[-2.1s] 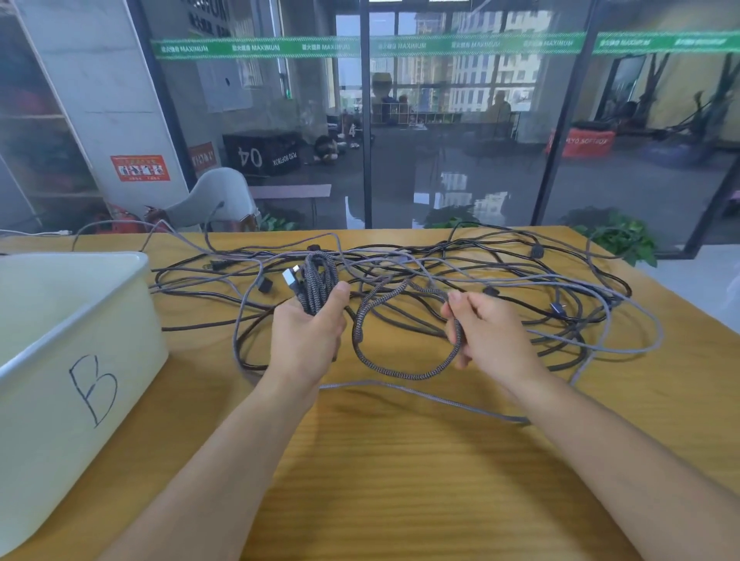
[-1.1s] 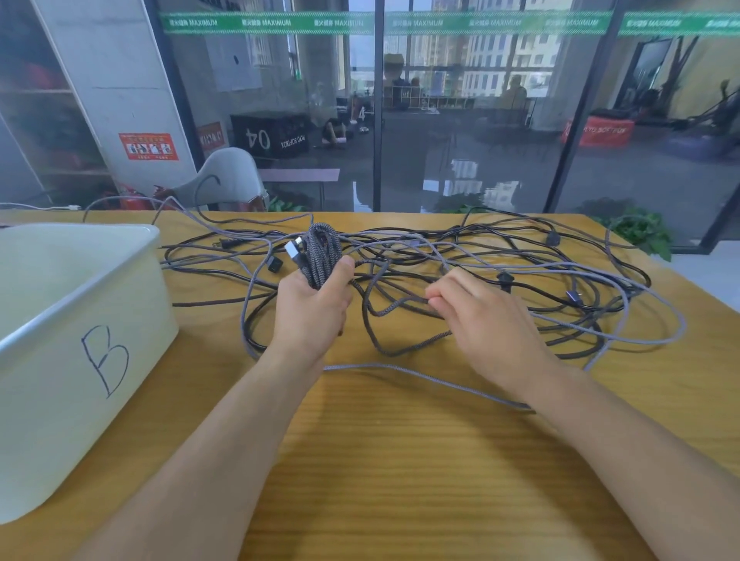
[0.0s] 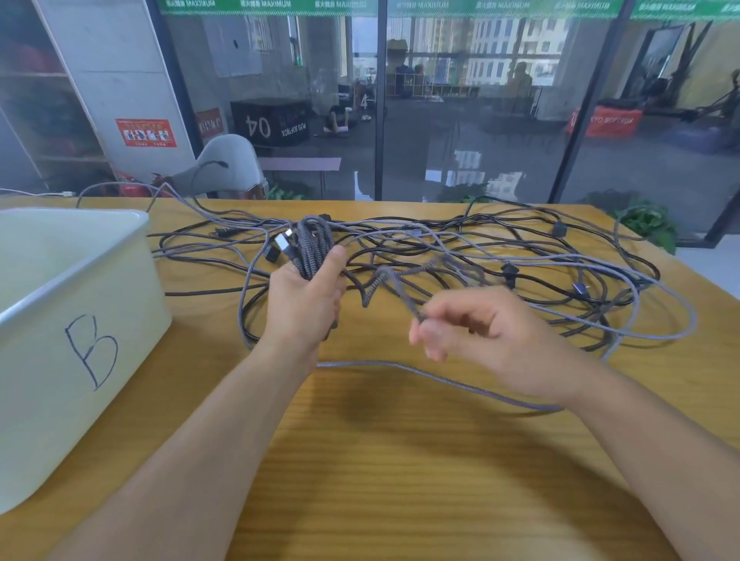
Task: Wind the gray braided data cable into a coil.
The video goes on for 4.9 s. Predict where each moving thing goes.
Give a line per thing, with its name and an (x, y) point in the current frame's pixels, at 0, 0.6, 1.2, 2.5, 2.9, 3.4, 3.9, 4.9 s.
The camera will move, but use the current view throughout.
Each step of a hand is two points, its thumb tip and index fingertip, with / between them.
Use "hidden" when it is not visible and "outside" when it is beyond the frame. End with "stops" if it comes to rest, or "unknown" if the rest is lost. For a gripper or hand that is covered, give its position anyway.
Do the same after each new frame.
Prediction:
gray braided data cable: (313, 249) (315, 243) (327, 246) (367, 263) (377, 263) (375, 272) (384, 281) (380, 285)
left hand: (340, 249)/(335, 276) (341, 245)/(335, 273) (352, 251)/(335, 283) (340, 211)/(352, 245) (352, 215)/(354, 253) (365, 234)/(363, 269) (375, 242)/(375, 275) (373, 246)/(372, 277)
right hand: (417, 323)/(419, 346) (497, 292)/(496, 281) (458, 314)/(415, 256) (409, 349)/(402, 349) (449, 303)/(430, 296) (459, 309)/(447, 279) (474, 293)/(469, 231) (480, 285)/(442, 255)

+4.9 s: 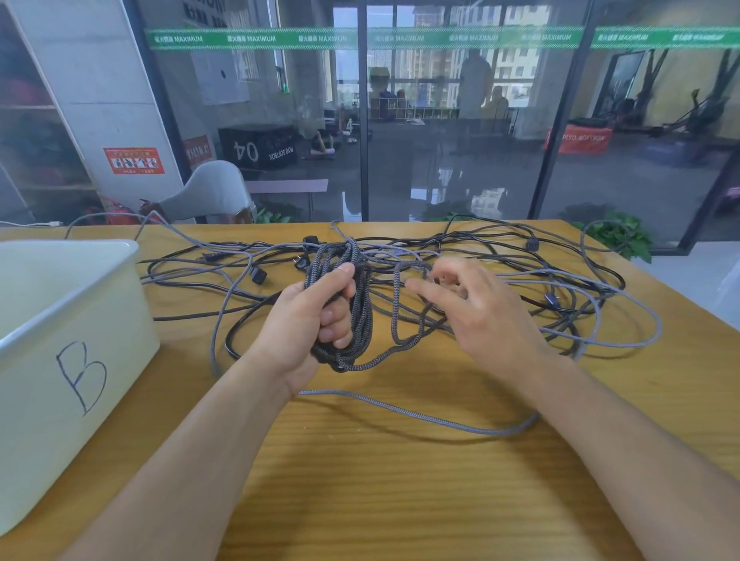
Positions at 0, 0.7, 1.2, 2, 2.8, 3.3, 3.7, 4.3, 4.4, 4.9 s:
gray braided data cable: (360, 303) (289, 268) (296, 256) (370, 280) (422, 316) (397, 304) (342, 279) (320, 268) (318, 265) (316, 263)
left hand: (351, 267)/(350, 296) (311, 269)/(308, 290) (311, 252)/(311, 278) (338, 251)/(330, 288) (442, 346)/(408, 369) (414, 320)/(375, 342) (362, 287)/(334, 321) (343, 273)/(319, 309) (340, 271)/(317, 310) (340, 270)/(332, 297)
right hand: (455, 299)/(417, 273) (420, 324)/(408, 302) (437, 281)/(445, 316) (428, 321)/(462, 347) (451, 262)/(478, 303) (442, 288)/(443, 286) (471, 254)/(472, 254) (445, 321)/(445, 342) (449, 339)/(445, 345) (467, 299)/(464, 274)

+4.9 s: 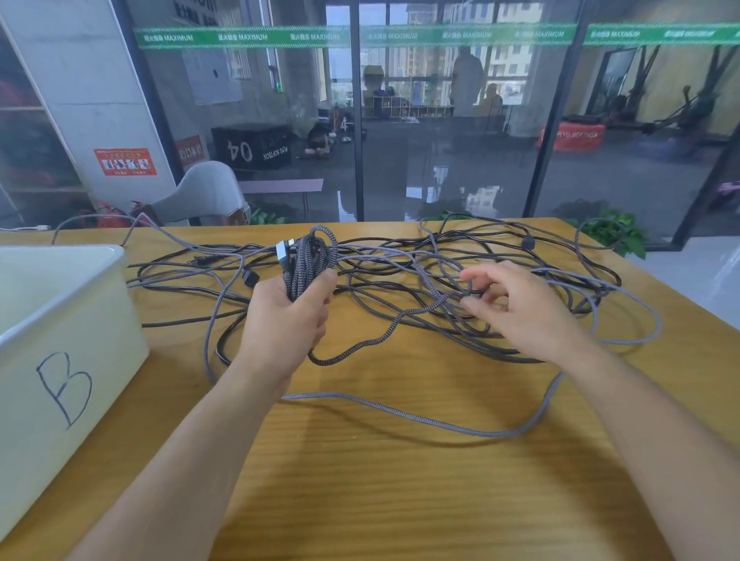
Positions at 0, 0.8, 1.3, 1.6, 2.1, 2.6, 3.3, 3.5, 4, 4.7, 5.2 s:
gray braided data cable: (308, 266) (295, 261) (317, 263) (341, 271) (378, 302) (399, 306) (374, 296) (355, 286) (399, 308) (423, 326) (420, 332)
left hand: (331, 274)/(324, 301) (320, 264)/(314, 293) (341, 273)/(334, 304) (367, 281)/(353, 333) (368, 277)/(352, 313) (382, 278)/(364, 320) (366, 268)/(355, 305) (328, 247)/(331, 285) (377, 275)/(366, 317) (445, 354)/(409, 377) (440, 358)/(391, 371)
right hand: (462, 300)/(459, 275) (487, 256)/(489, 266) (466, 313)/(423, 284) (397, 349)/(398, 365) (411, 344)/(452, 356) (397, 352)/(447, 361) (447, 318)/(471, 345) (419, 352)/(449, 378) (379, 361)/(421, 372) (431, 300)/(459, 331) (461, 299)/(427, 294)

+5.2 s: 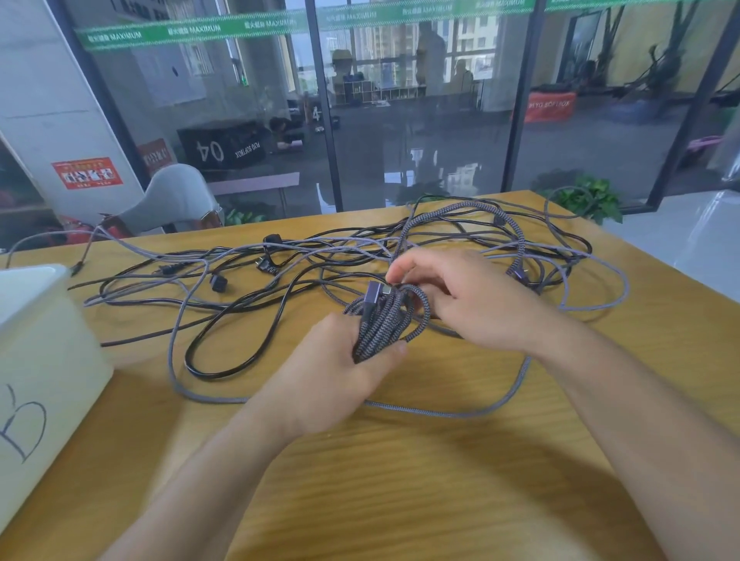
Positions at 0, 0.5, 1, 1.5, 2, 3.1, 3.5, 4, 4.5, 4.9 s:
gray braided data cable: (385, 322) (344, 300) (306, 282) (318, 289) (300, 278) (319, 285) (301, 282) (363, 321) (367, 314) (305, 279)
left hand: (405, 347)/(356, 365) (363, 313)/(328, 343) (331, 290)/(303, 326) (344, 301)/(310, 332) (325, 298)/(312, 323) (297, 254)/(306, 294) (249, 233)/(259, 279) (368, 308)/(353, 350) (398, 330)/(350, 358) (330, 285)/(300, 328)
right hand: (425, 284)/(390, 282) (411, 270)/(451, 293) (378, 273)/(344, 284) (391, 252)/(357, 264) (355, 310)/(334, 332) (313, 385)/(373, 420) (413, 329)/(437, 344) (394, 268)/(454, 287) (407, 250)/(448, 292) (380, 279)/(420, 313)

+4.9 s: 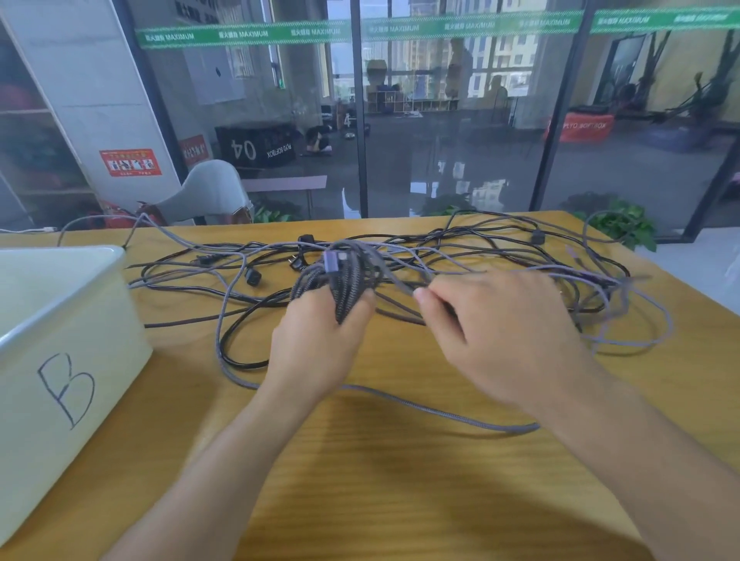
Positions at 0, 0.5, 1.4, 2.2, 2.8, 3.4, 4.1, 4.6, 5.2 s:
gray braided data cable: (350, 281) (313, 266) (366, 291) (386, 313) (378, 303) (348, 288) (339, 277) (317, 270) (329, 279)
left hand: (371, 289)/(340, 328) (341, 253)/(332, 315) (348, 254)/(339, 302) (413, 326)/(353, 351) (410, 325)/(359, 343) (379, 298)/(338, 330) (369, 287)/(341, 321) (344, 280)/(328, 301) (356, 285)/(342, 323)
right hand: (426, 288)/(464, 325) (360, 349)/(352, 378) (431, 377)/(464, 399) (474, 260)/(475, 287) (440, 278)/(420, 248) (427, 294)/(406, 272) (390, 376)/(373, 394) (458, 303)/(455, 305) (367, 379)/(353, 364)

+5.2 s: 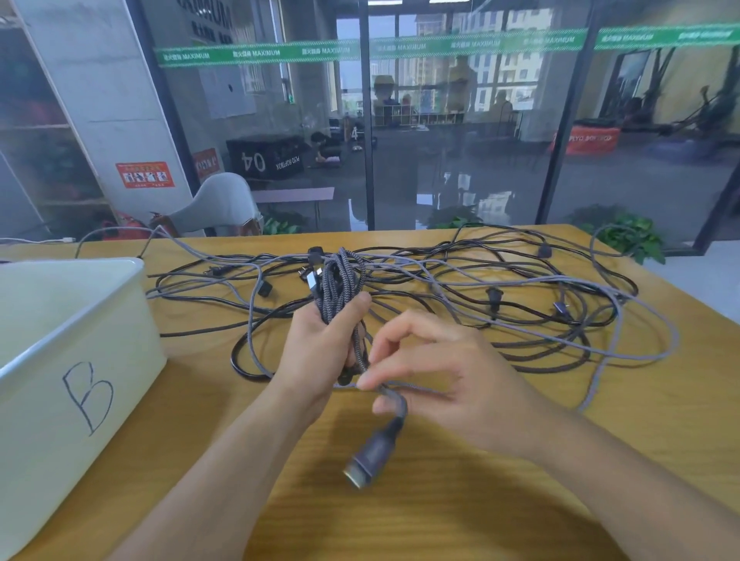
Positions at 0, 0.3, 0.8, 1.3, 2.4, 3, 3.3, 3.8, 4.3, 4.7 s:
gray braided data cable: (340, 291) (367, 304) (426, 338) (445, 348) (441, 353) (406, 337) (412, 339) (409, 331) (392, 326) (361, 324)
left hand: (366, 298)/(352, 334) (391, 306)/(366, 338) (447, 360)/(390, 385) (470, 368)/(425, 391) (466, 337)/(458, 302) (395, 288)/(390, 302) (403, 293)/(400, 305) (404, 289)/(401, 303) (380, 274)/(383, 284) (356, 273)/(356, 273)
right hand: (377, 390)/(363, 375) (480, 259)/(454, 266) (469, 261)/(454, 289) (458, 274)/(469, 309) (465, 265)/(438, 283) (457, 297)/(437, 295) (433, 324)/(414, 325) (404, 354)/(423, 344) (426, 295)/(415, 266) (512, 243)/(469, 277)

